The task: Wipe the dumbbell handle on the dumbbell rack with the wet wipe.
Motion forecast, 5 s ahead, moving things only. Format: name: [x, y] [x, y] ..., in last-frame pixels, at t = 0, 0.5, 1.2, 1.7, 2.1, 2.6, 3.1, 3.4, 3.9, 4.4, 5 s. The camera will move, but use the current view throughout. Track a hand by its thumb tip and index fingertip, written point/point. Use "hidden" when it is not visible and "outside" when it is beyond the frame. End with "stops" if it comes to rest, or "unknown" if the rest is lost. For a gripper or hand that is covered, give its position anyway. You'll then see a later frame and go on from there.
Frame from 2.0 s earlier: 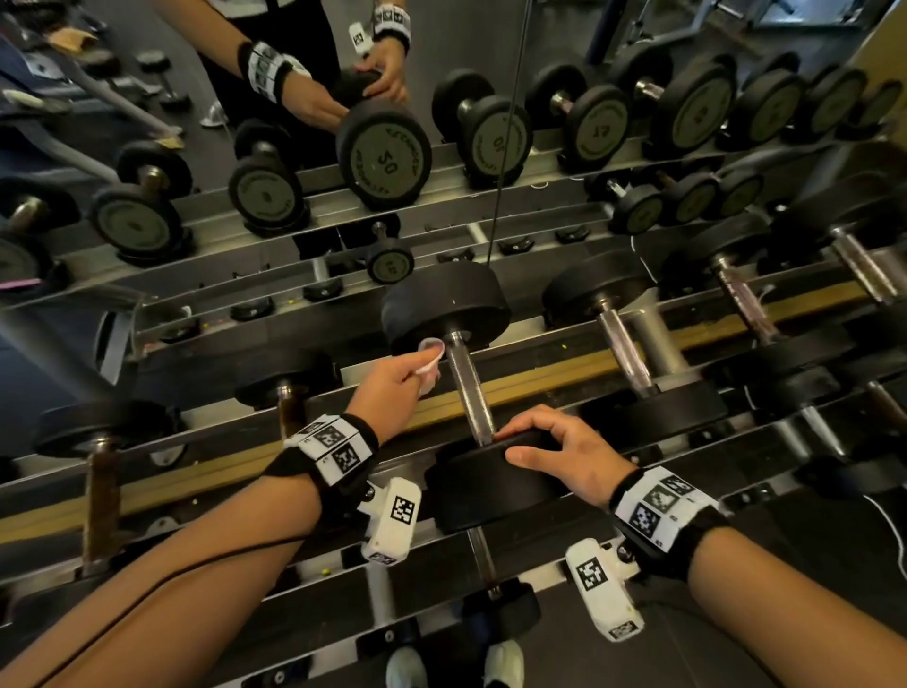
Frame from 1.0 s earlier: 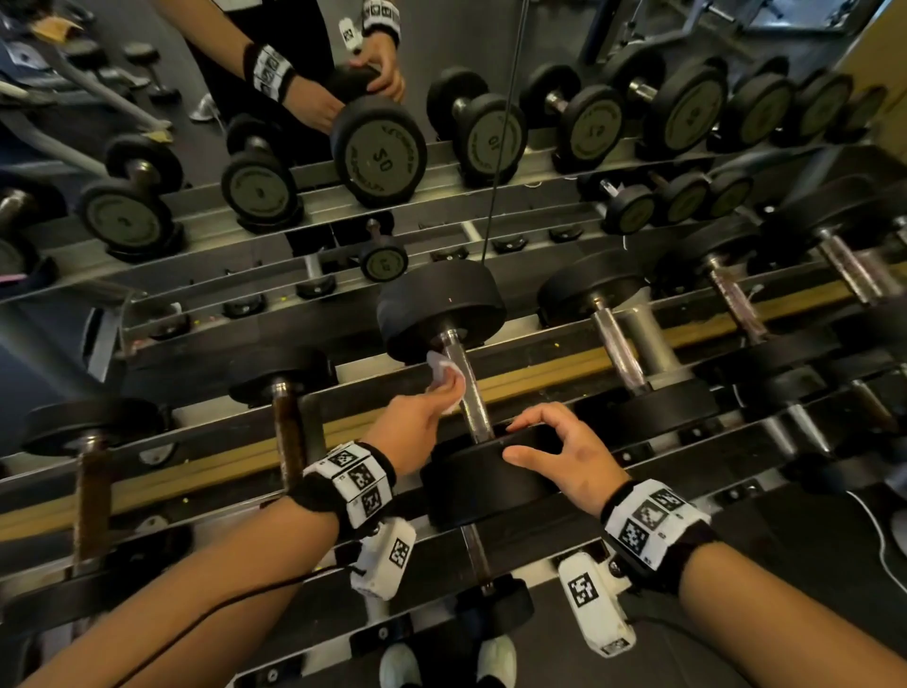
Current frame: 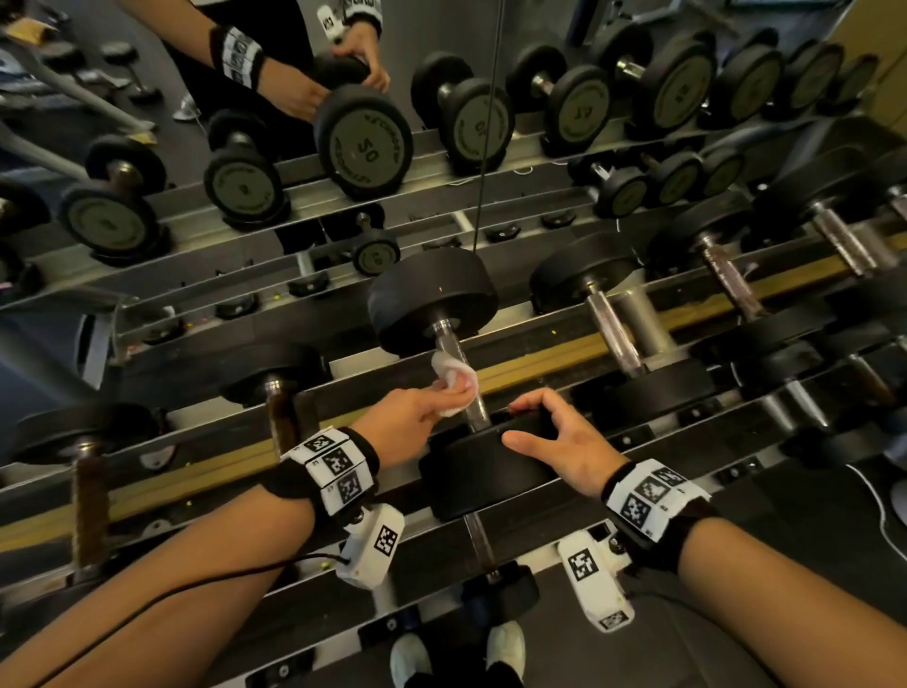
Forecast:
white wet wipe with pink stain: [455, 380] [418, 372] [449, 412] [433, 369] [449, 420] [451, 382] [436, 413] [439, 403] [488, 372] [498, 344] [485, 335]
left hand: [433, 414]/[478, 389] [411, 375]/[436, 351] [458, 419]/[476, 414] [444, 370]/[458, 363] [453, 420]/[474, 419] [457, 381]/[474, 374] [430, 416]/[454, 389] [414, 384]/[439, 365] [452, 357]/[470, 344] [486, 337]/[478, 335] [503, 347]/[498, 326]
right hand: [506, 439]/[512, 410] [506, 440]/[510, 404] [511, 442]/[506, 412] [504, 441]/[508, 420] [503, 440]/[509, 422] [508, 440]/[509, 421] [506, 439]/[508, 420] [492, 425]/[484, 358] [512, 376]/[518, 374] [509, 336]/[522, 325] [490, 327]/[485, 328]

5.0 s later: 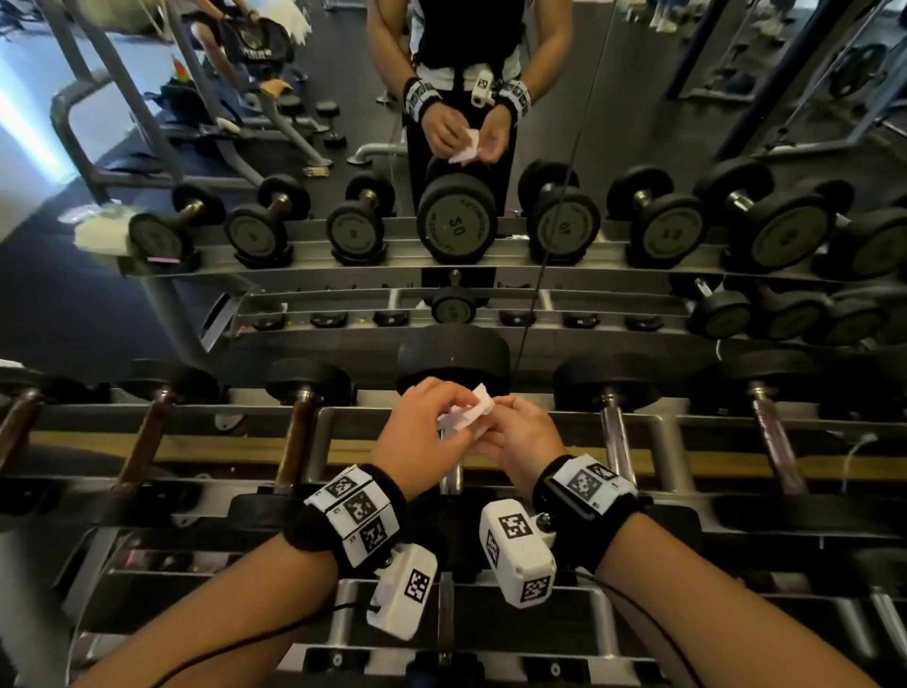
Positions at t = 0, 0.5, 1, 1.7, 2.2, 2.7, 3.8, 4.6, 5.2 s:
white wet wipe with pink stain: [469, 411] [485, 422] [474, 421] [473, 475] [476, 464] [477, 416] [470, 475] [472, 447] [516, 463]
left hand: [479, 427]/[481, 408] [469, 444]/[480, 420] [452, 518]/[441, 473] [453, 516]/[456, 483] [452, 515]/[452, 482] [450, 514]/[451, 480] [453, 513]/[454, 484] [452, 510]/[455, 485] [455, 513]/[464, 494]
right hand: [478, 406]/[476, 406] [489, 418]/[489, 411] [477, 418]/[471, 407] [468, 478]/[465, 483] [474, 468]/[478, 463] [479, 413]/[466, 405] [458, 471]/[453, 479] [456, 443]/[451, 450] [520, 451]/[504, 452]

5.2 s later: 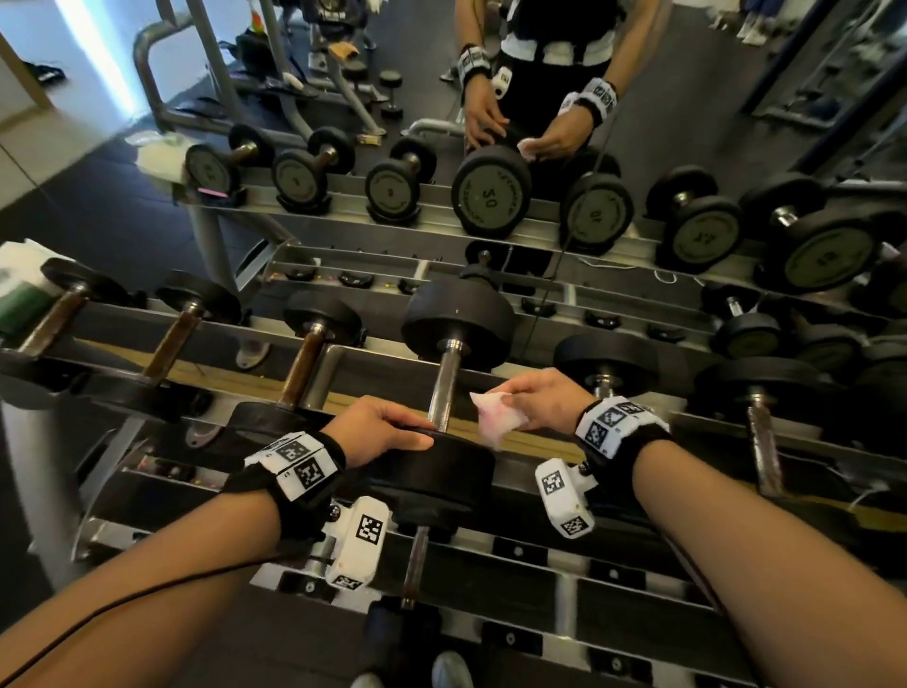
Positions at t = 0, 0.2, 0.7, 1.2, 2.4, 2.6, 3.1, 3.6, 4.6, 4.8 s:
white wet wipe with pink stain: [497, 416] [534, 428] [654, 421] [636, 412] [630, 433] [626, 419] [625, 425] [633, 437] [640, 400] [614, 387]
left hand: [430, 446]/[442, 429] [434, 446]/[455, 423] [595, 463]/[595, 441] [628, 481]/[574, 449] [636, 482]/[587, 465] [622, 480]/[587, 468] [642, 482]/[603, 477] [650, 484]/[605, 479] [609, 484]/[598, 474] [609, 484]/[596, 474]
right hand: [504, 406]/[487, 403] [540, 409]/[527, 410] [661, 410]/[653, 410] [638, 402]/[629, 401] [625, 427]/[616, 423] [628, 411]/[616, 404] [622, 423]/[613, 416] [627, 433]/[616, 428] [637, 396]/[627, 391] [624, 392]/[605, 386]

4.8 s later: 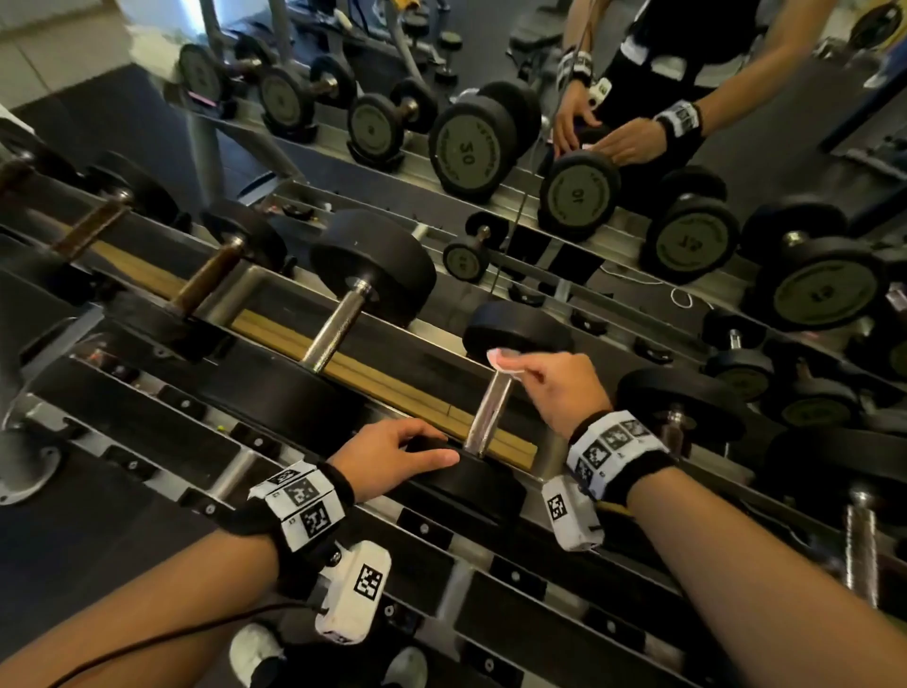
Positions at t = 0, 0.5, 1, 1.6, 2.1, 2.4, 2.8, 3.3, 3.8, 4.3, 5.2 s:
white wet wipe with pink stain: [503, 362] [486, 403] [500, 391] [496, 402] [491, 407] [505, 412] [509, 406] [496, 394] [492, 393] [499, 392] [495, 377]
right hand: [512, 370]/[494, 358] [494, 413]/[479, 412] [509, 403]/[489, 397] [499, 409]/[481, 407] [504, 425]/[474, 411] [514, 396]/[495, 397] [526, 392]/[504, 384] [506, 411]/[488, 396] [493, 408]/[488, 404] [498, 418]/[490, 402] [484, 406]/[479, 387]

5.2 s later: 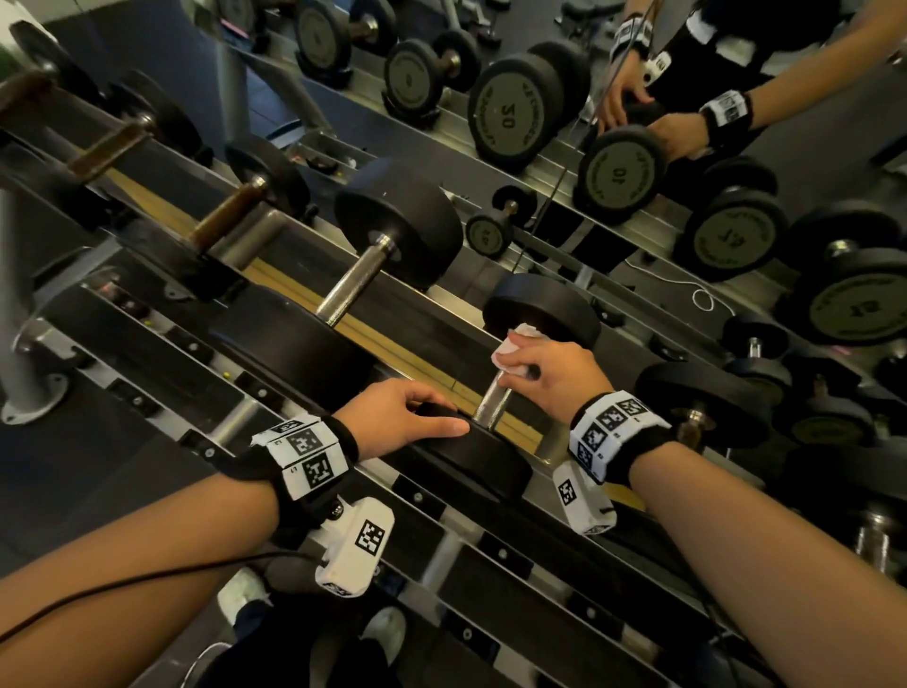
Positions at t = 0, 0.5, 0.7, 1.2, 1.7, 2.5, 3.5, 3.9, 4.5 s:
white wet wipe with pink stain: [513, 352] [494, 376] [495, 349] [500, 375] [498, 357] [491, 396] [507, 360] [504, 364] [503, 383]
left hand: [465, 428]/[460, 416] [466, 427]/[460, 415] [465, 427]/[458, 414] [464, 425]/[459, 414] [464, 427]/[458, 416] [463, 430]/[457, 407] [459, 431]/[447, 405] stops
right hand: [499, 381]/[495, 360] [489, 394]/[479, 393] [505, 343]/[492, 334] [502, 381]/[485, 367] [517, 358]/[480, 348] [504, 396]/[473, 393] [519, 382]/[483, 369] [528, 389]/[478, 363] [531, 411]/[492, 370]

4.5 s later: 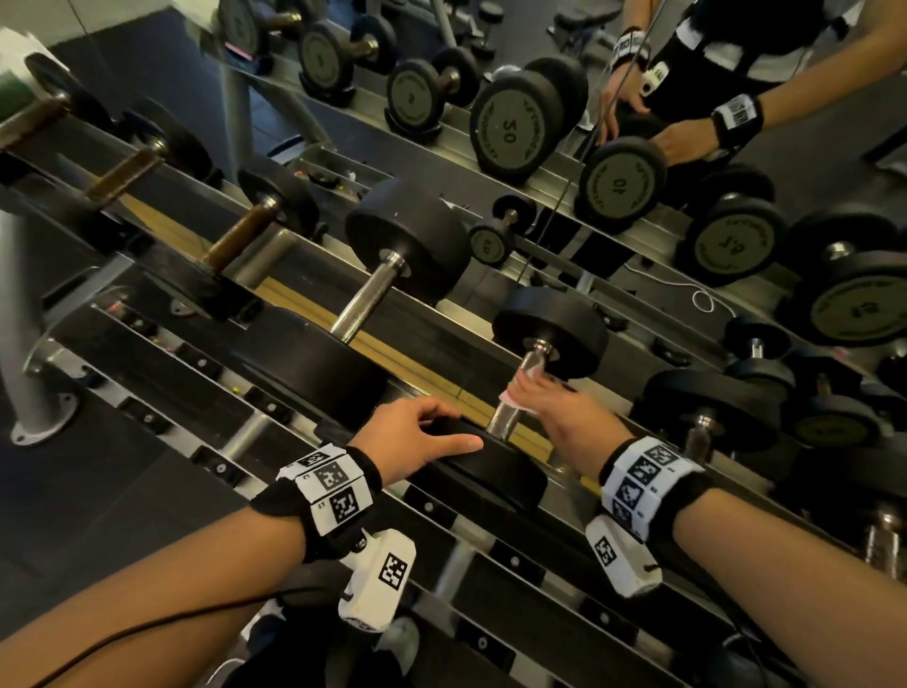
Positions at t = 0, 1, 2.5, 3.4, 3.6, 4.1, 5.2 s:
white wet wipe with pink stain: [516, 394] [543, 395] [531, 425] [536, 412] [528, 404] [472, 361] [510, 365]
left hand: [474, 443]/[464, 415] [477, 445]/[466, 421] [477, 443]/[467, 422] [499, 429]/[500, 377] [520, 388]/[528, 376] [470, 349]/[476, 352] [511, 363]/[525, 364]
right hand: [545, 421]/[504, 383] [550, 387]/[541, 373] [533, 428]/[524, 406] [558, 410]/[545, 390] [549, 401]/[547, 385] [513, 456]/[509, 433] [510, 468]/[509, 436]

